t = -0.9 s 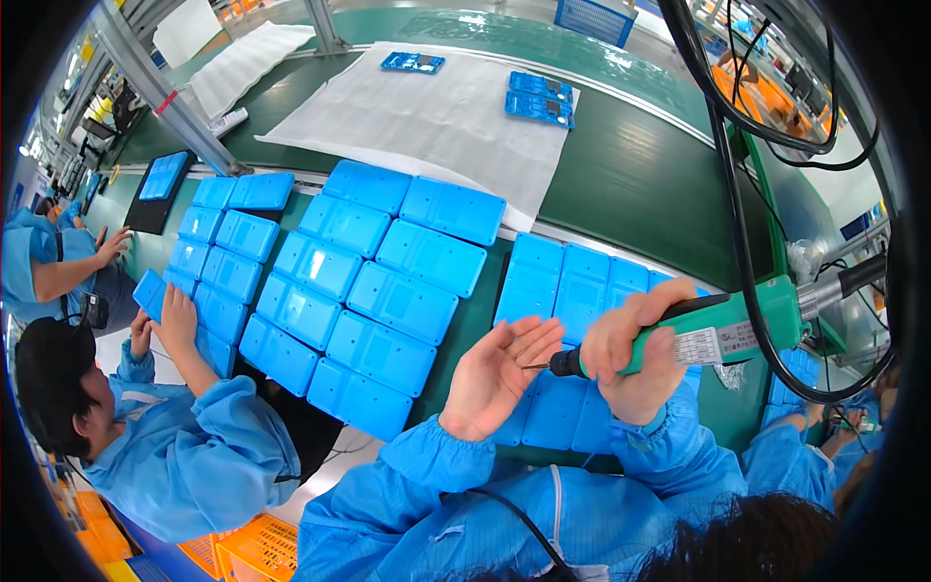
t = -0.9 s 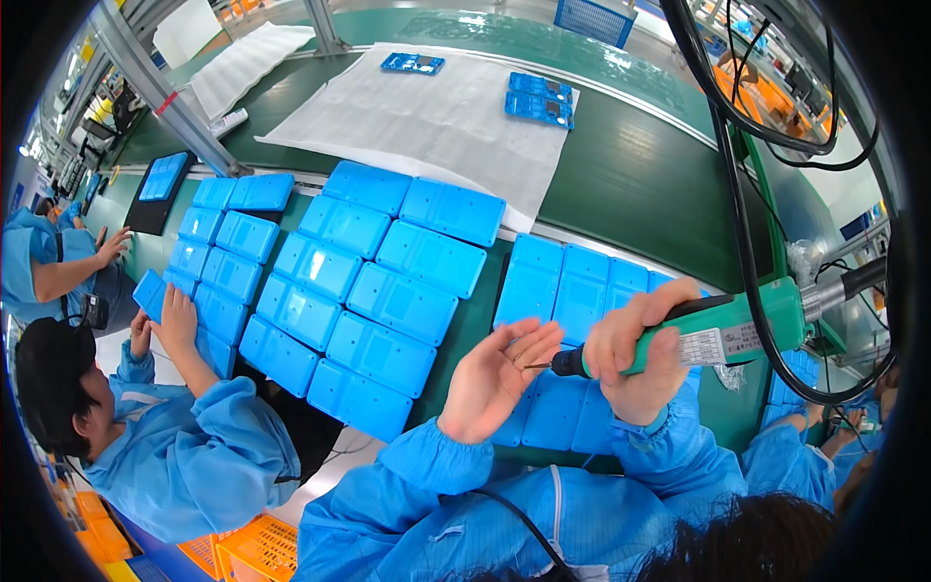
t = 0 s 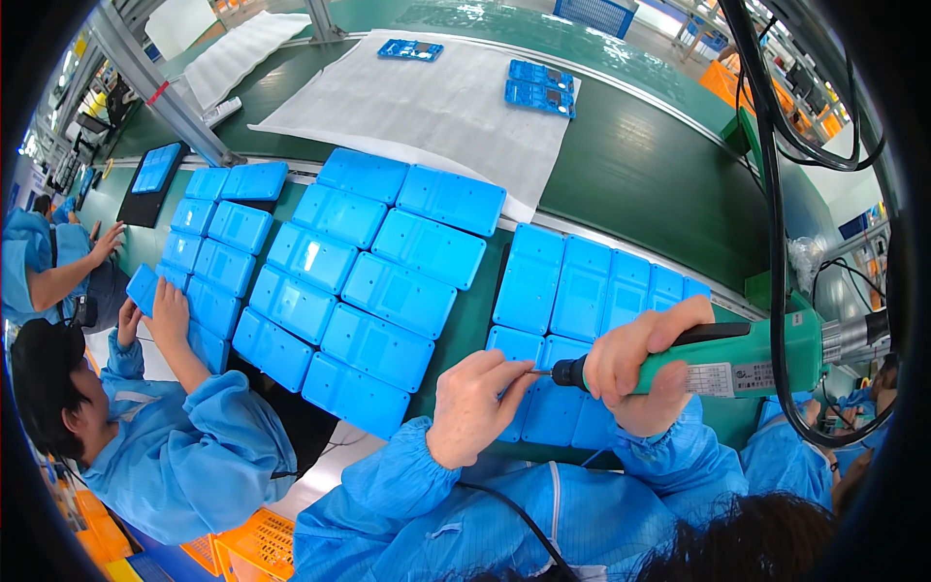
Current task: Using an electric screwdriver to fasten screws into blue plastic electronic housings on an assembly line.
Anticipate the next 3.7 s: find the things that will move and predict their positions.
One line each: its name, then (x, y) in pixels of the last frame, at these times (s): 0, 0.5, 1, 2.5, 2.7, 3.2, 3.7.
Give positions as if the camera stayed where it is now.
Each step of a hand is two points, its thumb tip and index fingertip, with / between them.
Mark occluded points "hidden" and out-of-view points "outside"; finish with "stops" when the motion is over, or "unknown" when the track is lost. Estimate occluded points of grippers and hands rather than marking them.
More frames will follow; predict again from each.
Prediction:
green electric screwdriver: (723, 361) (715, 359) (709, 343) (615, 292) (614, 291) (594, 289) (587, 287)
left hand: (523, 376)/(530, 362) (526, 376)/(530, 360) (526, 374)/(537, 355) (525, 304)/(545, 258) (525, 306)/(546, 257) (522, 283)/(548, 256) (523, 290)/(538, 261)
right hand: (681, 375)/(665, 333) (661, 378)/(658, 334) (660, 363)/(654, 322) (556, 295)/(561, 273) (555, 295)/(560, 273) (521, 297)/(544, 278) (522, 285)/(536, 270)

